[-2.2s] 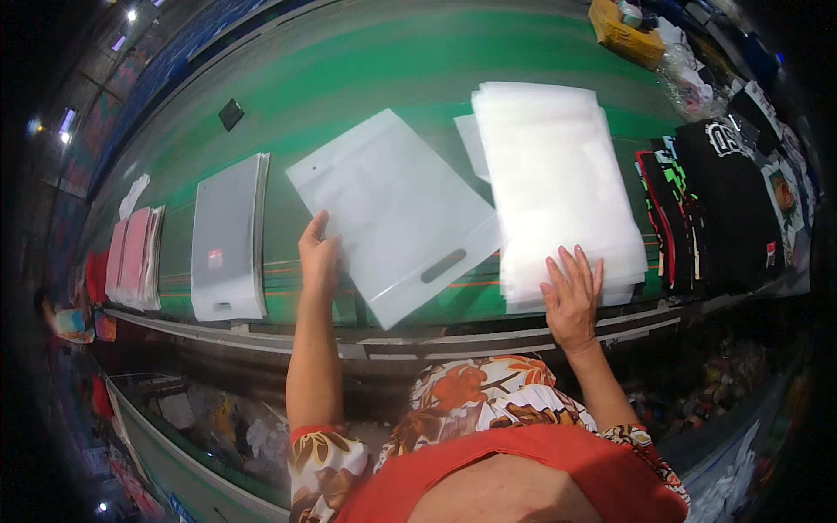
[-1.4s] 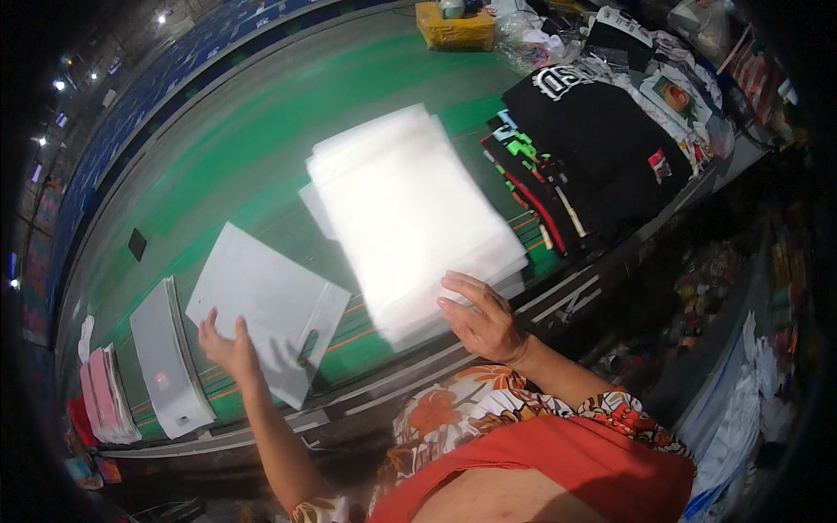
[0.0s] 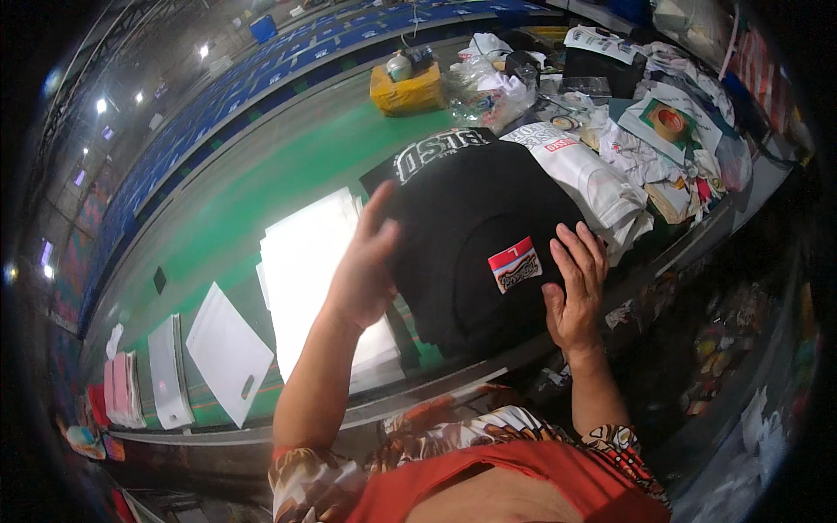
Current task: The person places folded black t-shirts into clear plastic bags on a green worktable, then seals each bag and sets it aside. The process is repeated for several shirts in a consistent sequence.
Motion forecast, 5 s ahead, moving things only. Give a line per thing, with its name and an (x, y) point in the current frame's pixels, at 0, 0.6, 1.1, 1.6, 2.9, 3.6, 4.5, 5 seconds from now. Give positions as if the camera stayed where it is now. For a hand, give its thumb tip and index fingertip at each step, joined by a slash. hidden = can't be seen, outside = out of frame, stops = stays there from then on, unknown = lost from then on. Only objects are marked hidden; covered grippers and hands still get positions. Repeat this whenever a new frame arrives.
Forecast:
clear plastic bag with handle: (229, 350) (229, 350) (229, 350) (229, 350) (176, 359) (132, 372) (125, 372) (161, 375)
folded black BLSD t-shirt: (471, 235) (374, 274) (261, 359) (309, 309) (294, 304) (252, 372) (260, 355) (228, 352)
left hand: (393, 216)/(391, 187) (274, 221)/(292, 187) (211, 364)/(200, 308) (297, 357)/(293, 345) (239, 391)/(239, 387) (214, 390)/(212, 380) (216, 381)/(206, 355) (256, 415)/(246, 389)
right hand: (543, 281)/(551, 241) (545, 337)/(448, 299) (306, 362)/(312, 280) (343, 331)/(342, 314) (304, 344)/(300, 333) (225, 419)/(228, 414) (272, 395)/(252, 384) (239, 378)/(233, 365)

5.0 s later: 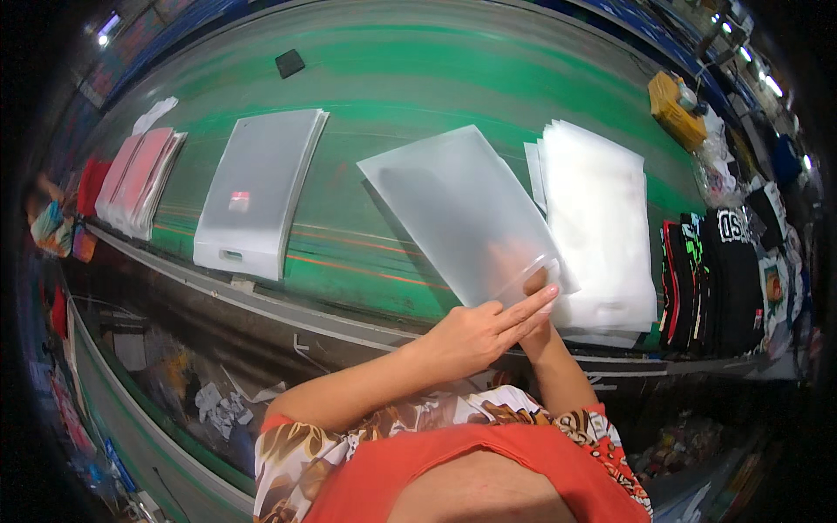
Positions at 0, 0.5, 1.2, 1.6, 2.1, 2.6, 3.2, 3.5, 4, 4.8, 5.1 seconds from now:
clear plastic bag with handle: (460, 216) (436, 216) (422, 204) (445, 199) (453, 194) (445, 192) (428, 178) (413, 176) (411, 190) stops
folded black BLSD t-shirt: (458, 216) (450, 210) (443, 208) (451, 205) (450, 213) (441, 211) (435, 191) stops
left hand: (505, 334)/(547, 302) (478, 343)/(514, 309) (482, 350)/(514, 315) (458, 254)/(475, 225) (459, 222)/(453, 187) (410, 263)/(393, 231) (416, 254)/(402, 235) (408, 280)/(390, 274) (405, 274)/(383, 274) (413, 285)/(384, 279) (415, 283)/(383, 278)
right hand: (483, 268)/(487, 245) (456, 276)/(451, 252) (427, 264)/(417, 232) (460, 266)/(459, 229) (490, 312)/(497, 270) (536, 227)/(536, 204) (504, 215)/(510, 178) (521, 238)/(527, 222) (434, 285)/(419, 280) stops

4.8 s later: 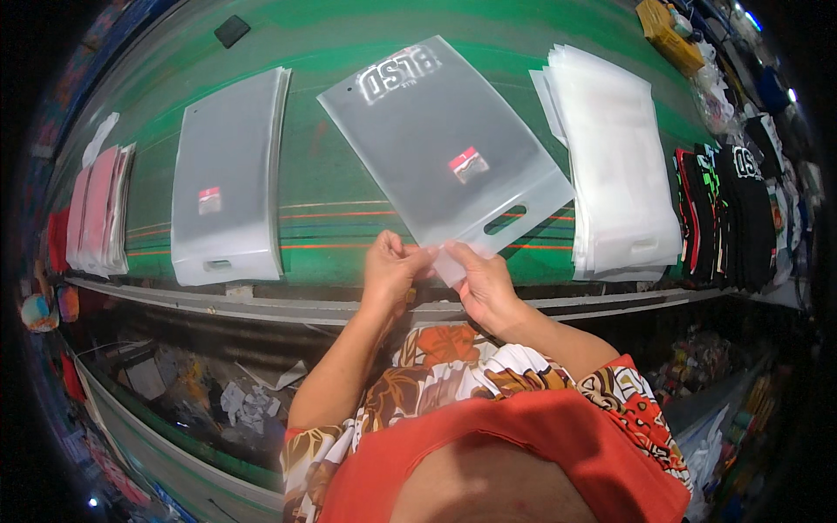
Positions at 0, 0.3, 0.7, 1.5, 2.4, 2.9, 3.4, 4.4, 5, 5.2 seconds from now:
left hand: (434, 248)/(399, 247) (436, 246)/(398, 247) (439, 244)/(399, 240) (444, 241)/(403, 235) (445, 239)/(438, 234) (450, 236)/(438, 231) (448, 237)/(436, 230) (444, 240)/(433, 231) stops
right hand: (455, 241)/(444, 243) (452, 241)/(443, 242) (457, 242)/(452, 240) (463, 237)/(462, 232) (482, 225)/(482, 225) (468, 234)/(467, 235) (473, 229)/(474, 231) (494, 216)/(500, 218) (512, 207)/(506, 204) (511, 208)/(509, 204)

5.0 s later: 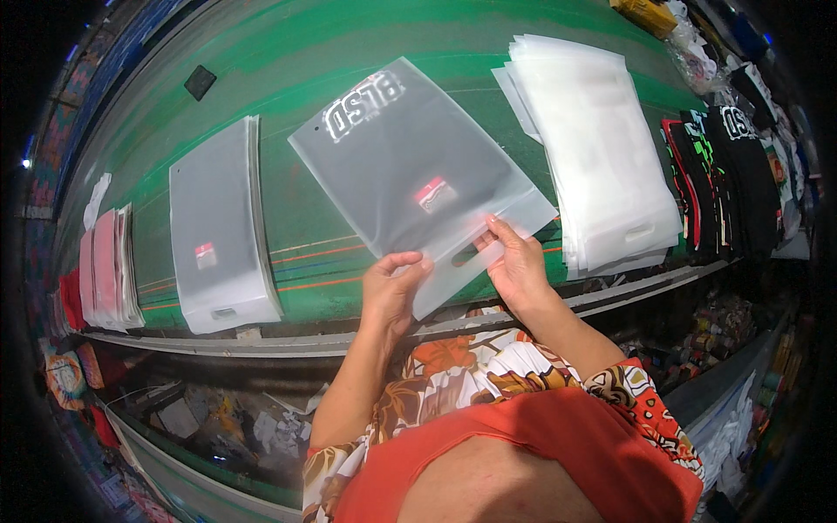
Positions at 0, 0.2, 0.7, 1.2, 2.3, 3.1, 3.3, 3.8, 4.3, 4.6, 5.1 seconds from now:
clear plastic bag with handle: (417, 179) (417, 181) (418, 181) (418, 181) (406, 187) (406, 183) (408, 183) (405, 178) (407, 187) (336, 224) (235, 234)
folded black BLSD t-shirt: (408, 166) (408, 168) (408, 167) (408, 167) (399, 174) (397, 167) (401, 168) (398, 164) (400, 172) (335, 205) (231, 218)
left hand: (427, 264)/(416, 257) (427, 264)/(415, 257) (425, 265)/(415, 257) (420, 264)/(411, 257) (406, 275)/(396, 267) (403, 204)/(380, 170) (405, 204)/(385, 170) (357, 229)/(331, 221) (356, 234)/(333, 198) (262, 269)/(254, 210) (194, 272)/(183, 244)
right hand: (491, 218)/(486, 215) (491, 219)/(490, 214) (500, 212)/(500, 208) (514, 201)/(512, 194) (517, 195)/(524, 202) (411, 201)/(401, 167) (413, 202)/(403, 167) (445, 158)/(434, 127) (462, 173)/(461, 121) (398, 223)/(400, 156) (255, 248)/(263, 198)

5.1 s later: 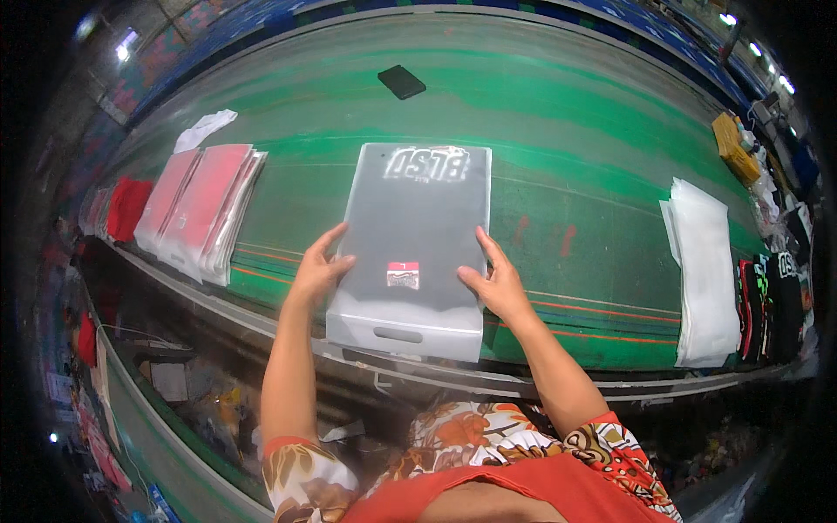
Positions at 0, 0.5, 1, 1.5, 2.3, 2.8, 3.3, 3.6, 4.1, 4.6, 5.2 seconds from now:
clear plastic bag with handle: (413, 246) (417, 243) (421, 241) (376, 232) (293, 224) (285, 229) (281, 217) stops
folded black BLSD t-shirt: (416, 229) (419, 227) (423, 225) (380, 213) (298, 209) (288, 215) (283, 204) stops
stack of bagged black t-shirts: (408, 350) (408, 350) (420, 260) (367, 247) (288, 235) (286, 242) (290, 226) stops
clear plastic bag with handle: (704, 271) (704, 271) (704, 271) (704, 271) (704, 271) (704, 271) (704, 271) (704, 271) (708, 277) (679, 254) (579, 261)
left hand: (356, 262)/(347, 226) (366, 244)/(345, 233) (362, 233)/(364, 244) (314, 209)/(318, 196) (253, 225)/(244, 209) (241, 229)/(226, 210) (295, 271)/(302, 250) (407, 276)/(418, 257) (598, 323)/(611, 312) (672, 281)/(655, 266) (552, 272)/(536, 245)
right hand: (460, 270)/(480, 228) (479, 258)/(503, 234) (485, 236)/(489, 229) (413, 228)/(443, 191) (320, 221)/(354, 202) (342, 273)/(352, 250) (525, 357)/(525, 341) (546, 369)/(546, 357) (677, 321)/(689, 308) (687, 314)/(692, 304) (722, 358)/(722, 349)

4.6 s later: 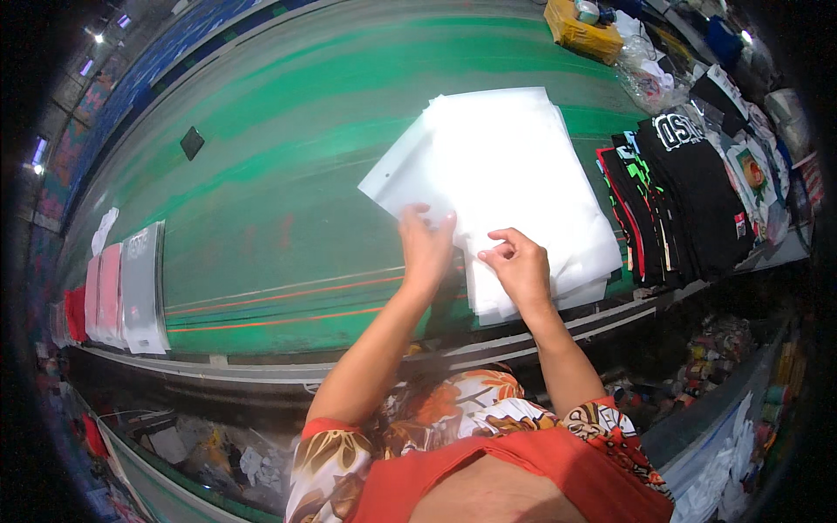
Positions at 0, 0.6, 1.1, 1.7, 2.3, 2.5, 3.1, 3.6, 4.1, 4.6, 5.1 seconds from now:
clear plastic bag with handle: (451, 183) (342, 237) (336, 238) (311, 251) (311, 251) (311, 251) (311, 251) (311, 251) (311, 251) (311, 251) (313, 264)
folded black BLSD t-shirt with red hang tag: (700, 187) (700, 187) (700, 187) (703, 188) (703, 184) (708, 185) (403, 262) (313, 258) (311, 244) (287, 242) (293, 232)
left hand: (446, 220)/(421, 210) (300, 263)/(288, 242) (284, 256)/(274, 249) (342, 229)/(329, 212) (686, 173)/(680, 119) (709, 166)/(711, 126) (344, 255)/(352, 224) (284, 271)/(267, 256) (322, 288)/(303, 264) (315, 257)/(302, 251) (334, 344)/(329, 331)
right hand: (486, 252)/(490, 237) (519, 310)/(519, 297) (621, 446)/(603, 440) (651, 126)/(625, 97) (714, 135)/(712, 101) (748, 160)/(759, 137) (488, 291)/(498, 197) (388, 232)/(389, 216) (376, 243)/(382, 225) (325, 296)/(325, 259) (344, 232)/(346, 218)

